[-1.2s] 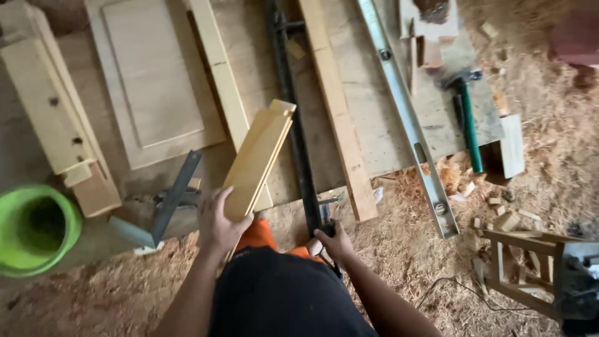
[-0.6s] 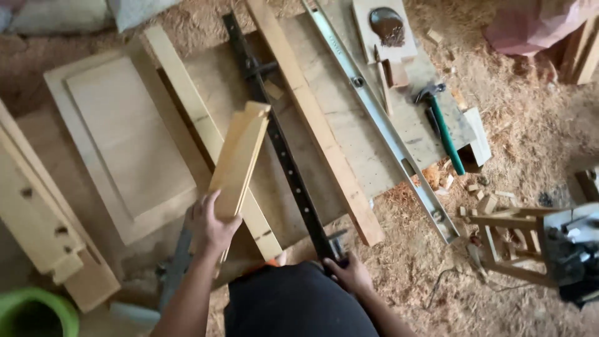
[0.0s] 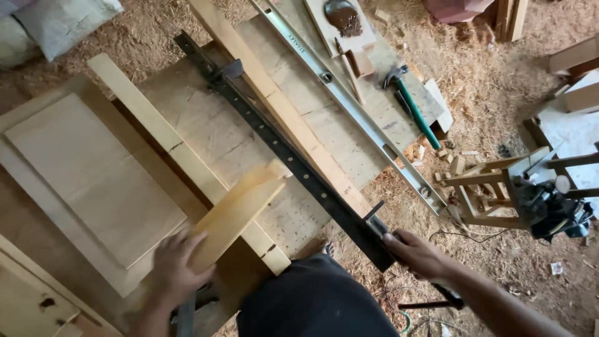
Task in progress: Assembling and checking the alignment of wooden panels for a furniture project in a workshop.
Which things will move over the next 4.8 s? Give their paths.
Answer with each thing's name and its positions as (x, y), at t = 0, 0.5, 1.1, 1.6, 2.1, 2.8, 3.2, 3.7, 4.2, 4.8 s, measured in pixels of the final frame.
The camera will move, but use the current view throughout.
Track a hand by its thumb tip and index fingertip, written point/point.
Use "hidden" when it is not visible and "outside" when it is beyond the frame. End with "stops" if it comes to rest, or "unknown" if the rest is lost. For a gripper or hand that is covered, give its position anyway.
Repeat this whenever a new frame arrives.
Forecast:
short wooden rail with tenons: (229, 220) (258, 175) (263, 174) stops
long black bar clamp: (302, 174) (288, 169) (259, 184) (201, 282) outside outside outside outside outside outside
left hand: (213, 264)/(203, 230) (262, 187)/(247, 158) (271, 170)/(267, 171) (212, 274)/(198, 275) outside outside outside outside outside outside
right hand: (389, 239)/(393, 254) (378, 253)/(383, 263) (360, 282)/(372, 268) (359, 298)/(358, 276) outside/(300, 332) outside outside outside outside outside

